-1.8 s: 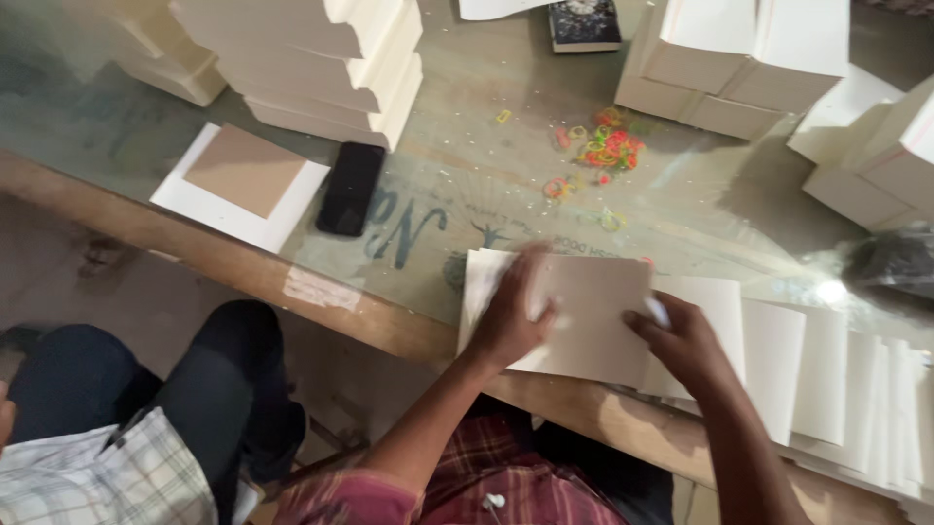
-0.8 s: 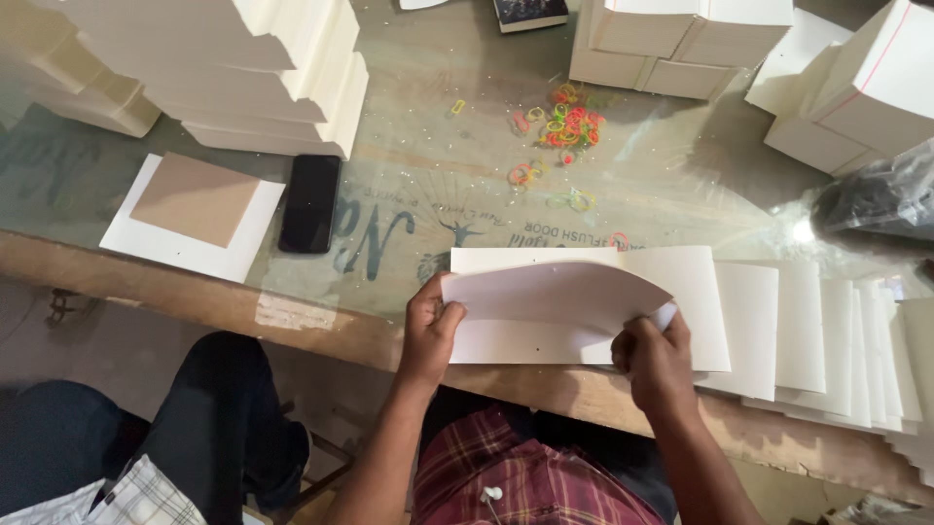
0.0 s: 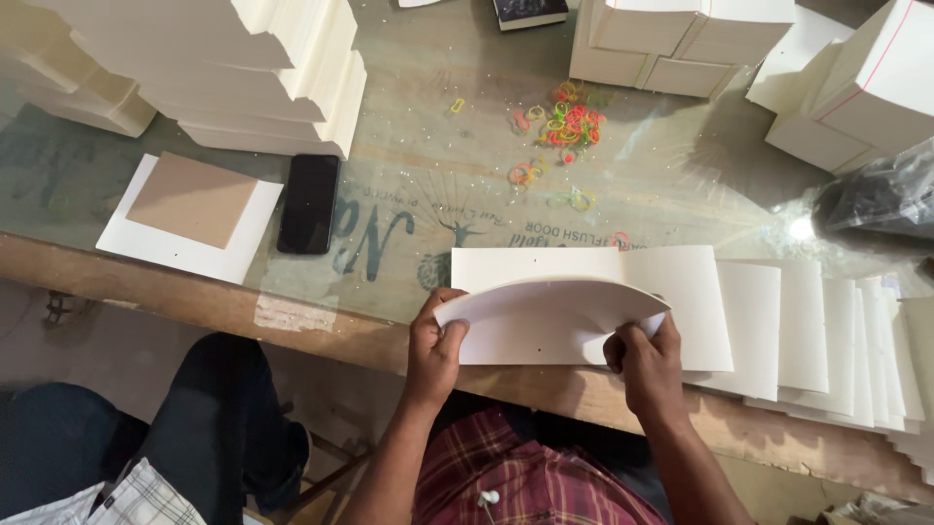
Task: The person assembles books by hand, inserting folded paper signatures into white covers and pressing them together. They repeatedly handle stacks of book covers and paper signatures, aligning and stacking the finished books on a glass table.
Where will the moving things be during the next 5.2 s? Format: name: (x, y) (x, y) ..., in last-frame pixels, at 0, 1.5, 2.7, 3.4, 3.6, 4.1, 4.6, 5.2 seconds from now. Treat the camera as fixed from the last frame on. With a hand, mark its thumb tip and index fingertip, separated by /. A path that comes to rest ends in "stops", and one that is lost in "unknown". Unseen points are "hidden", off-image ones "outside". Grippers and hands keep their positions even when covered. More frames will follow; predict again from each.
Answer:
white paper signature: (552, 303) (468, 265) (379, 227) (567, 208) (593, 230) (616, 295) (730, 346) (726, 424)
small white folding tool: (652, 324) (495, 311) hidden hidden hidden (583, 309) (635, 321) (690, 333)
left hand: (462, 320)/(472, 307) (482, 340)/(487, 295) (492, 364)/(476, 319) (504, 312)/(529, 268) (506, 316)/(529, 278) (522, 337)/(499, 276) (529, 376)/(506, 305) (527, 368)/(506, 305)
right hand: (622, 321)/(621, 306) (491, 320)/(506, 319) (520, 303)/(525, 262) (569, 308)/(546, 293) (564, 294)/(540, 276) (574, 306)/(596, 273) (626, 330)/(639, 297) (666, 324)/(665, 328)

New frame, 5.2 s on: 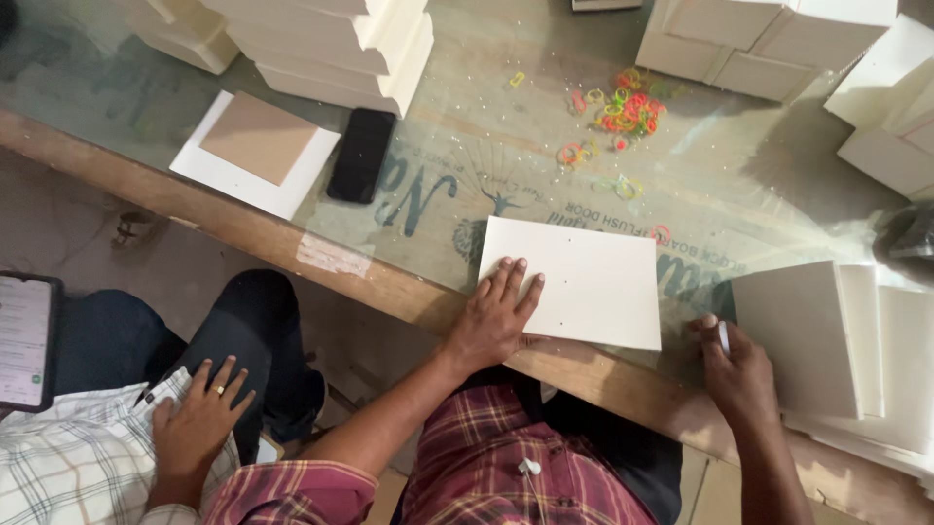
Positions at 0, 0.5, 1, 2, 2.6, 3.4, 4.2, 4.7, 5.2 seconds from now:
white paper signature: (795, 338) (795, 338) (770, 283) (709, 332) stops
white paper signature: hidden hidden hidden hidden (577, 267) (575, 268) (570, 271) (557, 271) (569, 265)
small white folding tool: (724, 337) (631, 306) (702, 295) (613, 336) (583, 354) (590, 354) (635, 300) (666, 265) hidden
stack of unfolded white sheets: (569, 283) (569, 283) (518, 266) (521, 267) stops
left hand: (549, 340)/(539, 275) (521, 339)/(504, 263) (564, 295)/(510, 266) (590, 284)/(581, 272) (588, 262)/(573, 230) (576, 250)/(578, 241) (575, 251)/(583, 230) (477, 291)/(482, 261) (517, 292)/(526, 254)
right hand: (700, 323)/(698, 328) (605, 314)/(609, 315) (732, 310)/(724, 265) (604, 330)/(613, 328) (587, 348)/(586, 342) (601, 351)/(586, 339) (603, 306)/(610, 286) (642, 273)/(654, 275) (547, 275)/(564, 265)

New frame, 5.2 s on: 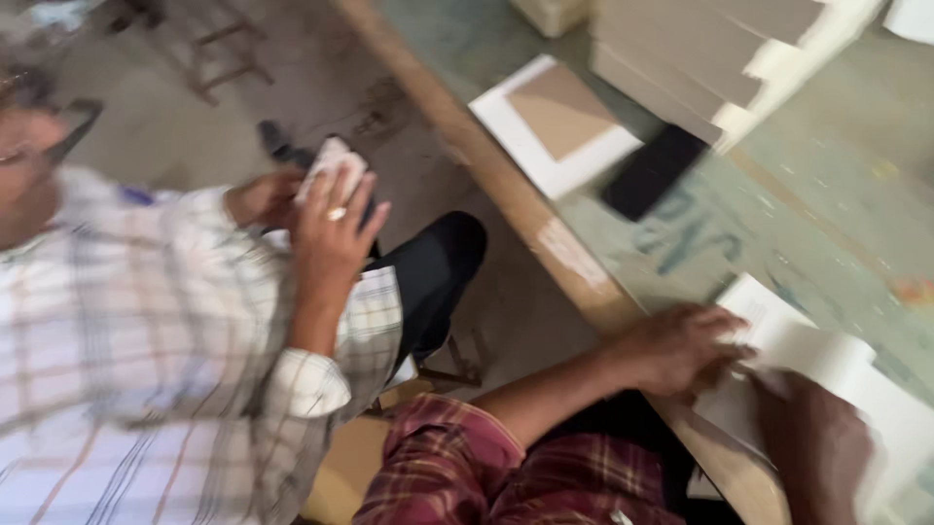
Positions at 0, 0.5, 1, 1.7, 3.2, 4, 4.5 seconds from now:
white paper signature: (795, 386) (769, 372) (767, 372) (730, 360) (866, 479) (894, 496) (894, 496)
small white folding tool: hidden hidden hidden hidden outside (784, 434) (737, 446)
left hand: (720, 381)/(753, 350) (694, 413)/(702, 361) (685, 410)/(693, 363) (669, 388)/(680, 345) (707, 421)/(732, 349) (740, 423)/(755, 377) (803, 364)/(791, 334)
right hand: (754, 380)/(776, 379) (767, 368)/(816, 339) (754, 366)/(797, 339) (736, 348)/(770, 316) outside (767, 422)/(774, 439) (743, 445)/(744, 428)

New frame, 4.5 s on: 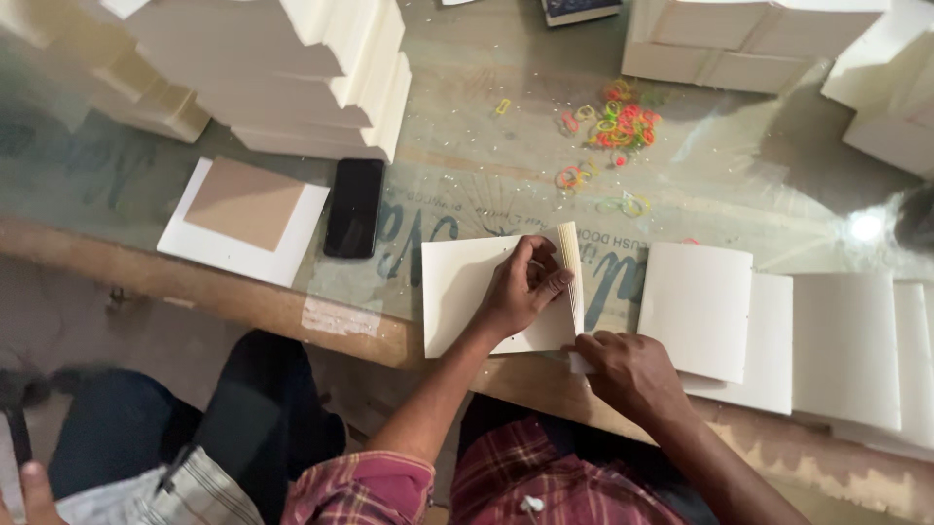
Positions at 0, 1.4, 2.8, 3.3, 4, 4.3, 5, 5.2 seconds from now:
white paper signature: (569, 281) (558, 279) (512, 297) (501, 298) (505, 295) (506, 294) (510, 303) (502, 299)
left hand: (570, 274)/(554, 254) (574, 275)/(557, 268) (476, 324)/(478, 291) (482, 363)/(461, 315) (484, 360)/(465, 316) (484, 360)/(464, 311) (500, 313)/(517, 269) (498, 298)/(512, 268)
right hand: (583, 359)/(575, 345) (599, 357)/(580, 347) (502, 306)/(509, 298) (503, 297)/(509, 248) (502, 295)/(505, 249) (502, 294)/(504, 249) (541, 234)/(526, 208) (569, 354)/(537, 334)

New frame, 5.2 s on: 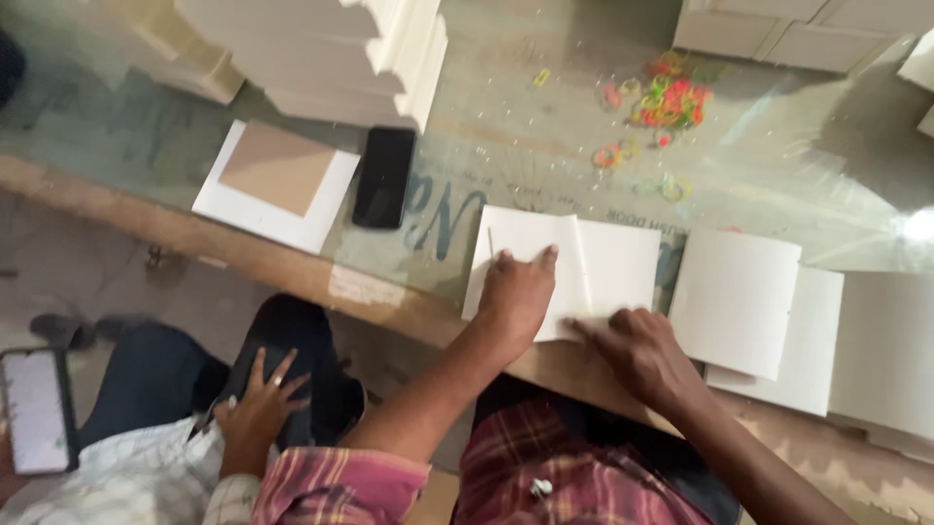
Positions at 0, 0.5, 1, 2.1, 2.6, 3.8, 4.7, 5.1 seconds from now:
white paper signature: (537, 280) (664, 278) (807, 310) (720, 294) stops
white paper signature: hidden hidden hidden (666, 274) (497, 361) (576, 407) (419, 373) (299, 396)
small white folding tool: hidden (698, 294) (724, 321) (610, 340) (624, 362) (642, 345) (494, 291) hidden
stack of unfolded white sheets: (562, 277) (562, 277) (562, 277) (535, 278) (536, 288) stops
left hand: (532, 278)/(548, 247) (553, 333)/(531, 266) (559, 337)/(547, 271) (604, 259)/(595, 247) (599, 266)/(572, 241) (594, 255)/(570, 214) (491, 324)/(486, 281) (498, 322)/(488, 282)
right hand: (606, 341)/(573, 319) (684, 289)/(715, 248) (714, 319)/(720, 303) (608, 341)/(610, 335) (632, 358)/(617, 347) (624, 344)/(642, 334) (495, 302)/(510, 297) (526, 285)/(530, 237)

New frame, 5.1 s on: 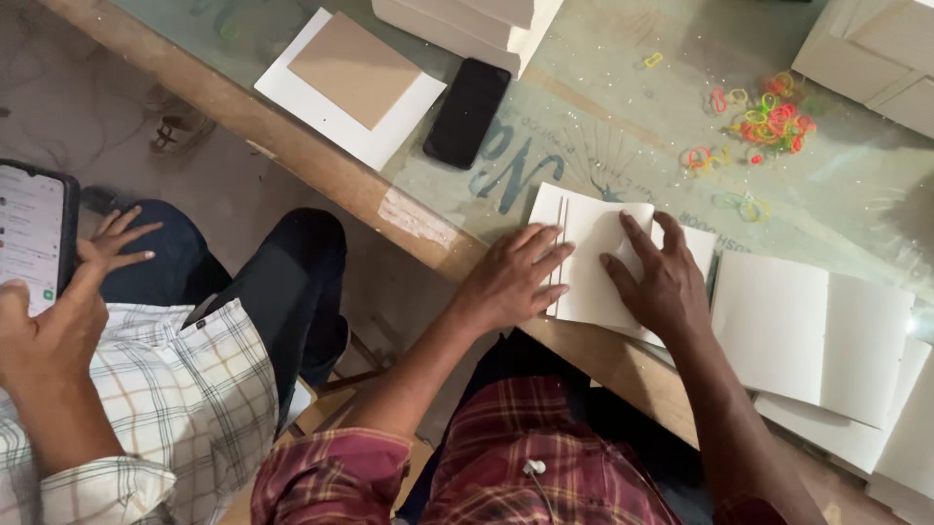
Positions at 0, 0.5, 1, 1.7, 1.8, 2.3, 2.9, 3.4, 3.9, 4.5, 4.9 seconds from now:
white paper signature: (604, 265) (611, 260) (616, 263) (603, 278) (599, 275) (731, 309) (773, 325) stops
white paper signature: hidden hidden hidden hidden hidden hidden hidden hidden (664, 263) (655, 263) (643, 264)
small white folding tool: hidden hidden hidden hidden hidden (770, 320) (742, 327) (688, 308) (663, 353) (661, 354) (679, 333)
left hand: (566, 293)/(568, 250) (565, 317)/(561, 264) (572, 323)/(563, 267) (588, 282)/(615, 248) (586, 275)/(614, 240) (607, 312)/(610, 246) (600, 331)/(605, 258) (668, 294)/(670, 272) (680, 270)/(663, 234) (678, 264)/(660, 229) (650, 253)/(651, 238)
right hand: (605, 265)/(627, 219) (604, 257)/(626, 213) (601, 260)/(620, 212) (649, 247)/(643, 239) (651, 350)/(621, 313) (749, 331)/(787, 307) (729, 328)/(736, 322) (663, 310)/(669, 327) (662, 348)/(661, 341) (667, 353)/(659, 340) (660, 324)/(673, 340)

